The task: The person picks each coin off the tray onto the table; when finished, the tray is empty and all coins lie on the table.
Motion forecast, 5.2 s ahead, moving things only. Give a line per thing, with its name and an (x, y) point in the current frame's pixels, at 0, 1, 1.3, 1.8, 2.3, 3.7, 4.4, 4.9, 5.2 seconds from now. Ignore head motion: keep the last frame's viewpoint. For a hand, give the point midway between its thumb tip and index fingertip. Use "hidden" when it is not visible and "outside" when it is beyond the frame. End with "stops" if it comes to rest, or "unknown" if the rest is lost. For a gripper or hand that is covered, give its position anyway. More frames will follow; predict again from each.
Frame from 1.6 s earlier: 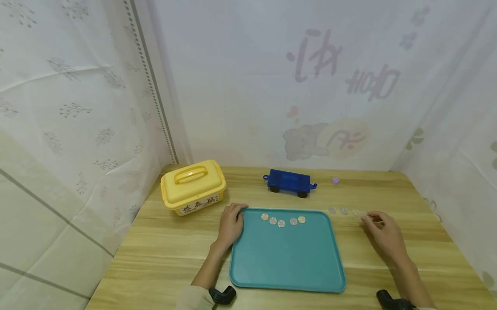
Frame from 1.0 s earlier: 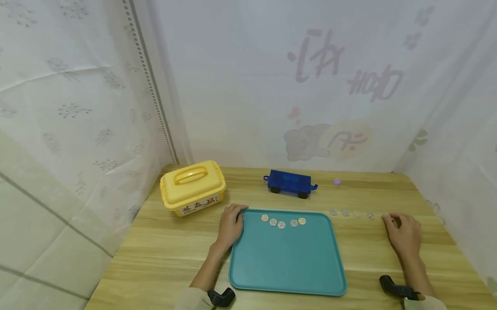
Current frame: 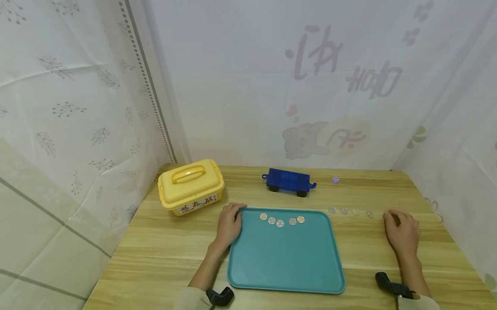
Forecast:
right hand: (386, 214) (387, 212) (360, 207) (310, 216) (295, 219) (296, 222) (294, 224) (314, 220) (331, 223)

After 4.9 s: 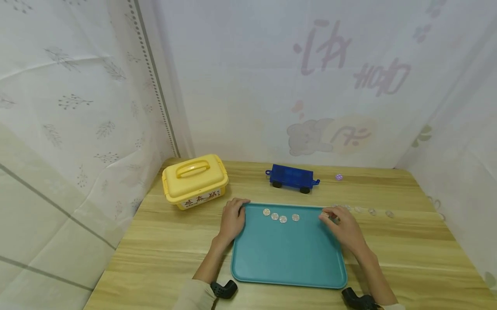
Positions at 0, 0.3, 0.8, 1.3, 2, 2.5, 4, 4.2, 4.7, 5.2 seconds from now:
right hand: (317, 217) (334, 220) (334, 222) (334, 222) (335, 218) (305, 210) (293, 221) stops

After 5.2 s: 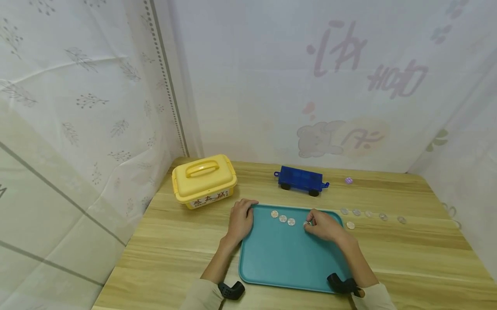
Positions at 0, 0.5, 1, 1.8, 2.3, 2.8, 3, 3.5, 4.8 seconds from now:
silver coin: (306, 224) (307, 224) (307, 225) (308, 227) hidden hidden hidden (361, 226) hidden
right hand: (302, 226) (302, 226) (304, 228) (299, 230) (307, 228) (340, 222) (352, 225) (356, 226) (351, 213)

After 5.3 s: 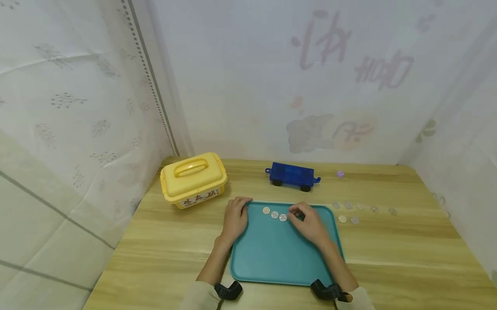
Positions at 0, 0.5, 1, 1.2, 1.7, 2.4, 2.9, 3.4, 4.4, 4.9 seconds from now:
silver coin: (283, 217) (283, 219) (284, 219) (284, 219) (284, 220) hidden hidden (364, 223) stops
right hand: (283, 215) (276, 221) (276, 221) (275, 222) (275, 222) (300, 221) (352, 220) (360, 222) (365, 219) (318, 203)

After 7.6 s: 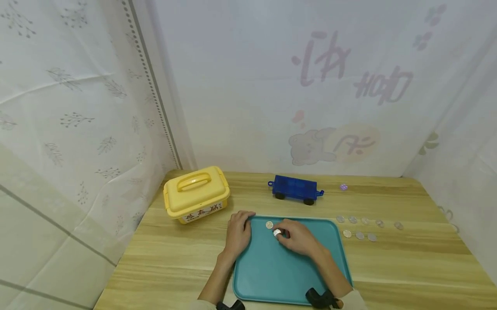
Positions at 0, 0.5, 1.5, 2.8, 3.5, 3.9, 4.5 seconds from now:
silver coin: (277, 232) (276, 232) hidden (387, 241) stops
right hand: (268, 236) (268, 237) (336, 228) (383, 242) (330, 221) (277, 226) (265, 228)

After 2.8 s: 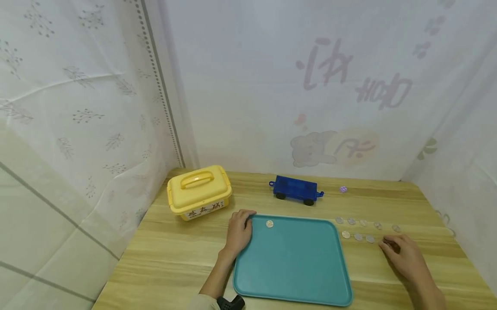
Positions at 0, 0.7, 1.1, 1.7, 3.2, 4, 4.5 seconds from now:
pale gold coin: (269, 224) (269, 224) (269, 224) (269, 224) (322, 234) (399, 241) (395, 244)
right hand: (379, 244) (329, 221) (277, 225) (265, 227) (316, 236) (396, 243) (395, 246)

